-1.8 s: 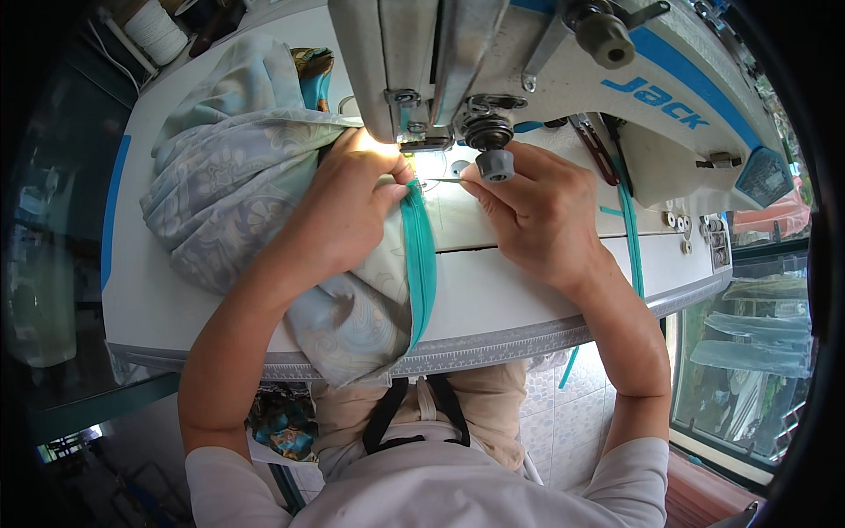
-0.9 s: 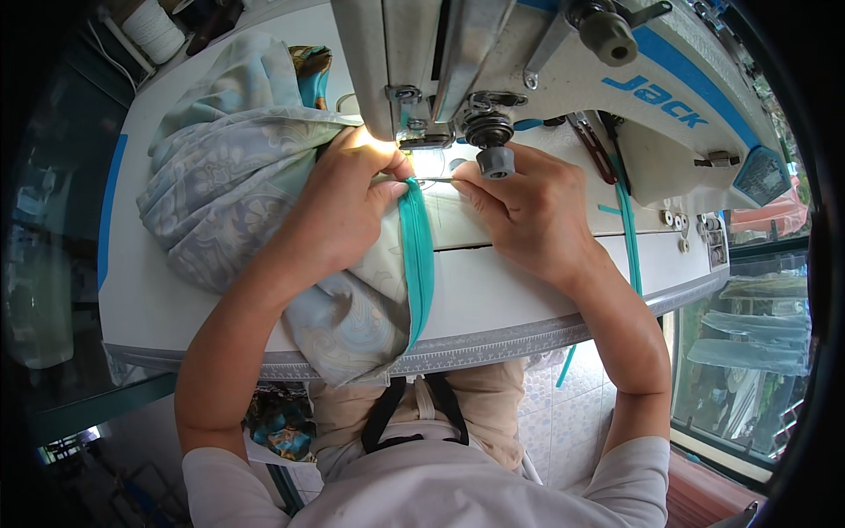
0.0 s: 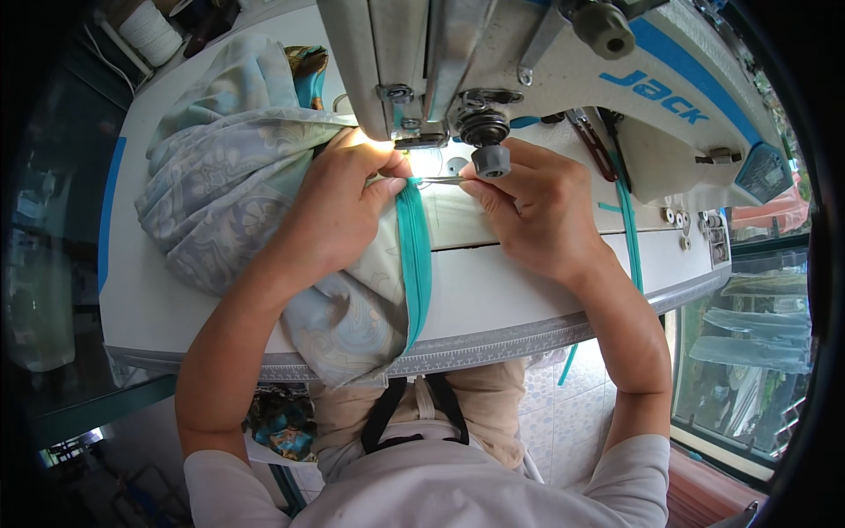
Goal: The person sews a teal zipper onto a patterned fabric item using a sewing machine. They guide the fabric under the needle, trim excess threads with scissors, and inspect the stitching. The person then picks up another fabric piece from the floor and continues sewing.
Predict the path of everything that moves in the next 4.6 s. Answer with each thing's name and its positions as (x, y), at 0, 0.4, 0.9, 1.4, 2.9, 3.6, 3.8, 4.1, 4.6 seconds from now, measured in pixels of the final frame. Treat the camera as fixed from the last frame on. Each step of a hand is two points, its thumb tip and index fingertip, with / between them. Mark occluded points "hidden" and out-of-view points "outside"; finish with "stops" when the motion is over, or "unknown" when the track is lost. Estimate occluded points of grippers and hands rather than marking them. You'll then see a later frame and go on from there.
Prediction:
left hand: (397, 184)/(397, 175) (397, 184)/(397, 175) (398, 185)/(396, 176) (398, 186)/(397, 176) (408, 181)/(387, 175) (407, 180)/(388, 172) (412, 264)/(404, 211) (410, 298)/(408, 210) (408, 294)/(412, 198)
right hand: (472, 185)/(471, 180) (479, 182)/(478, 177) (469, 183)/(466, 177) (464, 184)/(461, 181) (485, 189)/(486, 191) (471, 187)/(472, 184) (470, 186)/(474, 187) (467, 184)/(480, 193) (472, 187)/(484, 195)

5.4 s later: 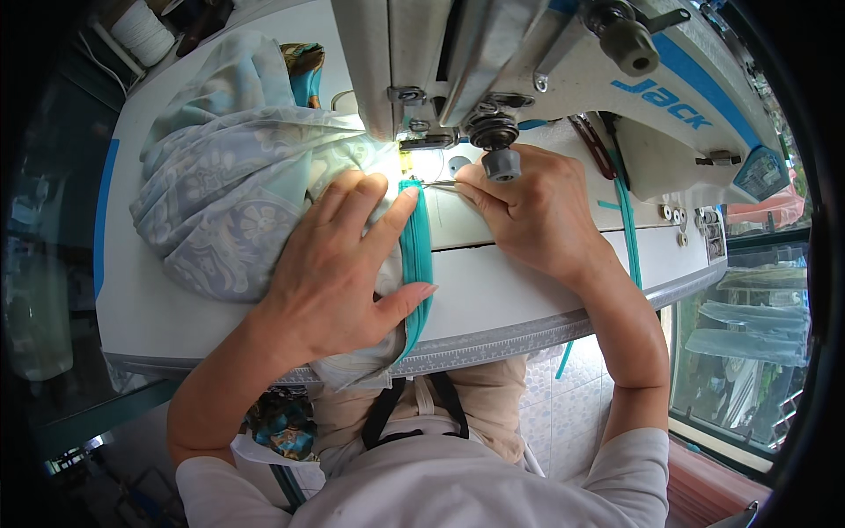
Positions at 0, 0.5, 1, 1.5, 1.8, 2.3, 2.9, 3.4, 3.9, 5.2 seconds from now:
pale patterned fabric item with teal zipper: (260, 194) (260, 193) (260, 192) (259, 193) (260, 192) (261, 190) (253, 179) stops
metal tweezers: (446, 185) (447, 184) (451, 180) (451, 180) (449, 183) (448, 183) (437, 164) (437, 167) (438, 166) (466, 151)
left hand: (410, 290)/(413, 194) (409, 284)/(412, 192) (406, 281)/(411, 189) (406, 281)/(410, 190) (407, 280)/(411, 190) (401, 284)/(409, 195) (396, 262)/(403, 175) (394, 259)/(409, 178) (403, 258)/(405, 181) (392, 257)/(406, 179)
right hand: (475, 186)/(485, 191) (477, 188)/(481, 187) (475, 183)/(477, 182) (479, 185)/(484, 183) (473, 185)/(487, 188) (465, 186)/(473, 175) (477, 177)/(493, 183) (481, 179)/(485, 184) (475, 176)/(467, 167) (491, 170)/(483, 156)

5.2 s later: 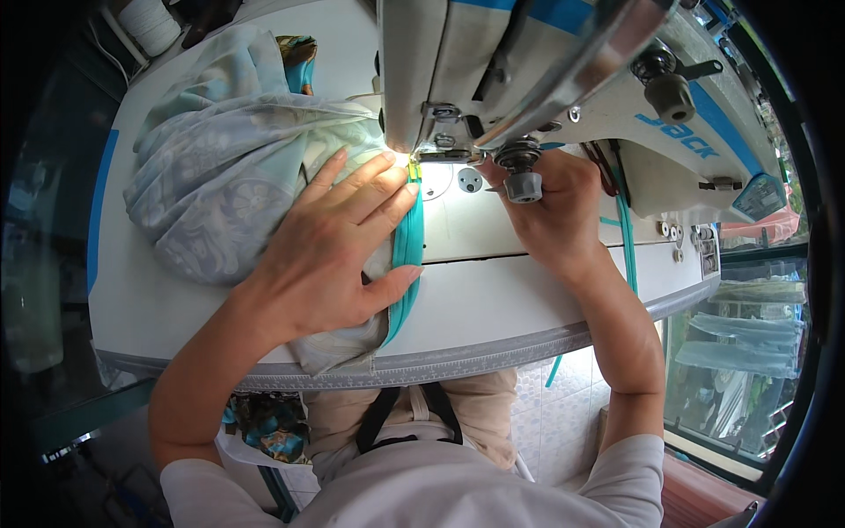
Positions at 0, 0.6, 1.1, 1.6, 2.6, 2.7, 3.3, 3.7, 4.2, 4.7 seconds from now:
pale patterned fabric item with teal zipper: (259, 178) (267, 186) (261, 221) (254, 218) (268, 198) (272, 196) (267, 187) (259, 179) stops
metal tweezers: (479, 164) (484, 153) (522, 176) stops
left hand: (398, 265)/(417, 188) (381, 336)/(394, 285) (336, 344)/(330, 327) (302, 321)/(303, 305) (367, 319)/(371, 282) (372, 318)/(379, 272) (397, 255)/(417, 202) (398, 259)/(419, 203) (397, 258)/(415, 202) (394, 266)/(420, 216)
right hand: (499, 183)/(493, 169) (507, 159)/(512, 149) (432, 243)/(397, 205) (410, 229)/(386, 204) (443, 309)/(436, 293) (442, 309)/(438, 294) (441, 303)/(429, 283) (443, 302)/(429, 280) (445, 301)/(429, 277) (446, 291)/(431, 270)

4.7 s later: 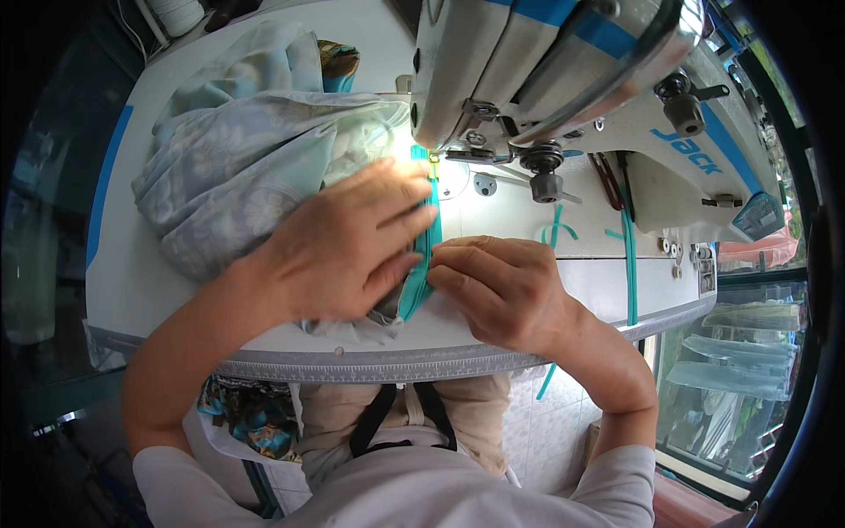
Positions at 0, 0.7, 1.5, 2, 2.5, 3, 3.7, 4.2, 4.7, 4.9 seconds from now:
pale patterned fabric item with teal zipper: (273, 162) (272, 157) (272, 151) (265, 142) (256, 155) (265, 154) (259, 149) (267, 150) stops
left hand: (404, 262)/(433, 214) (401, 250)/(431, 202) (397, 253)/(425, 205) (403, 224)/(424, 180) (387, 281)/(373, 249) (373, 249)/(352, 237) (340, 194)/(369, 193) (366, 213)/(372, 200) (394, 200)/(404, 199) (389, 205)/(399, 199)
right hand: (454, 290)/(442, 267) (451, 270)/(442, 250) (454, 257)/(453, 245) (454, 234)/(444, 219) (462, 215)/(440, 203) (434, 222)/(426, 205) (420, 226)/(424, 210) (422, 225)/(422, 202) (437, 244)/(423, 225) (444, 243)/(427, 220)

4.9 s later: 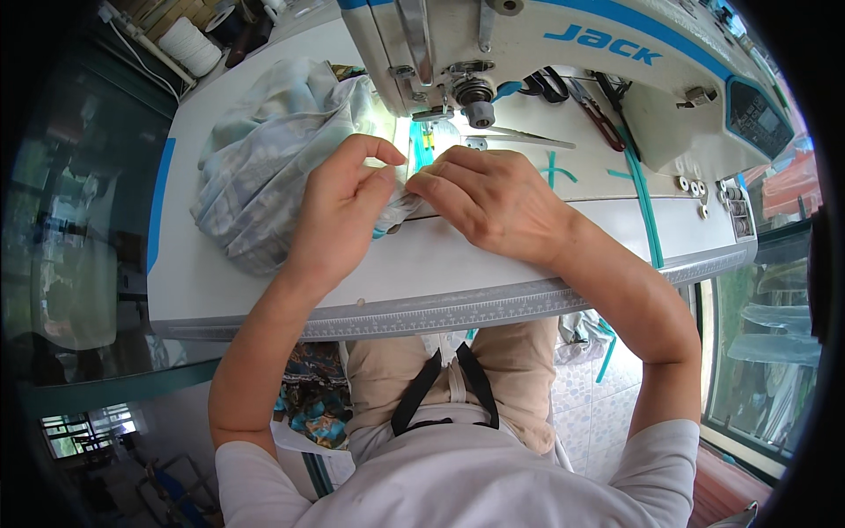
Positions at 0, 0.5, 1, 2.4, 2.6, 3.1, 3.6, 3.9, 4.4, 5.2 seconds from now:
pale patterned fabric item with teal zipper: (288, 150) (294, 152) (305, 160) (296, 153) (295, 151) (294, 146) stops
left hand: (389, 175)/(398, 169) (401, 214)/(399, 208) (406, 265)/(435, 198) (405, 253)/(431, 192) (404, 245)/(431, 184) (410, 231)/(428, 172) (412, 221)/(425, 174) (412, 206)/(424, 165) (404, 199)/(427, 170) (405, 190)/(425, 160)
right hand: (445, 202)/(421, 181) (457, 215)/(447, 202) (468, 244)/(457, 223) (467, 232)/(448, 205) (466, 224)/(448, 200) (464, 216)/(443, 188) (469, 217)/(443, 186) (462, 201)/(444, 179) (462, 194)/(447, 170) (466, 183)/(440, 156)

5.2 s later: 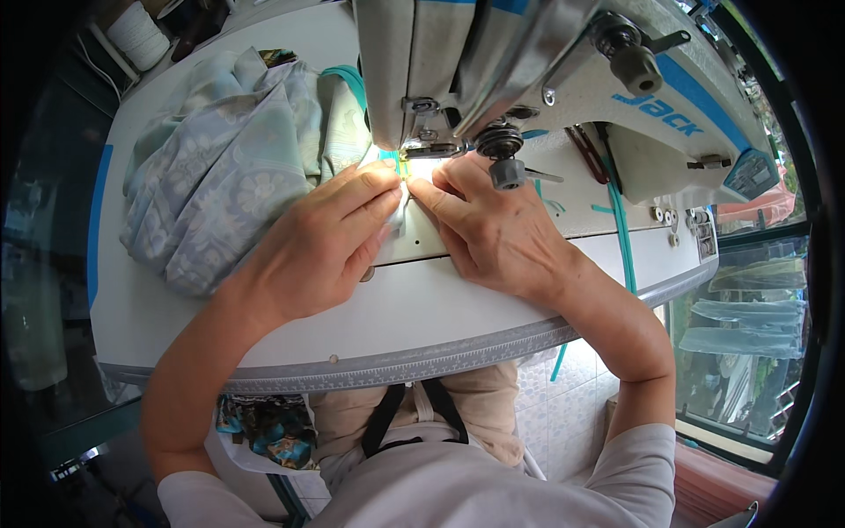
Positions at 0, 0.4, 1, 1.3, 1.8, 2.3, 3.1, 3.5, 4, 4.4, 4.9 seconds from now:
pale patterned fabric item with teal zipper: (244, 165) (247, 161) (241, 163) (238, 161) (234, 161) (232, 161) (231, 161) (224, 192) (194, 230) (199, 225) (198, 239)
dark thread snips: (589, 156) (589, 156) (589, 156) (589, 156) (589, 156) (589, 156) (589, 156) (573, 126) (582, 141) (369, 292) (386, 270)
left hand: (378, 225)/(404, 191) (381, 219)/(402, 185) (379, 214)/(403, 181) (378, 208)/(399, 177) (374, 203)/(404, 172) (362, 194)/(392, 169) (372, 185)/(389, 162) (337, 264)/(350, 235) (314, 289)/(293, 275) (300, 287)/(285, 285) (303, 312)/(293, 301)
right hand: (445, 216)/(419, 185) (459, 221)/(444, 197) (467, 217)/(439, 187) (469, 216)/(442, 189) (463, 221)/(450, 196) (465, 219)/(453, 199) (647, 226)/(645, 218) (582, 156)/(581, 156) (607, 158)/(601, 140) (394, 303)/(386, 255) (403, 294)/(401, 258)

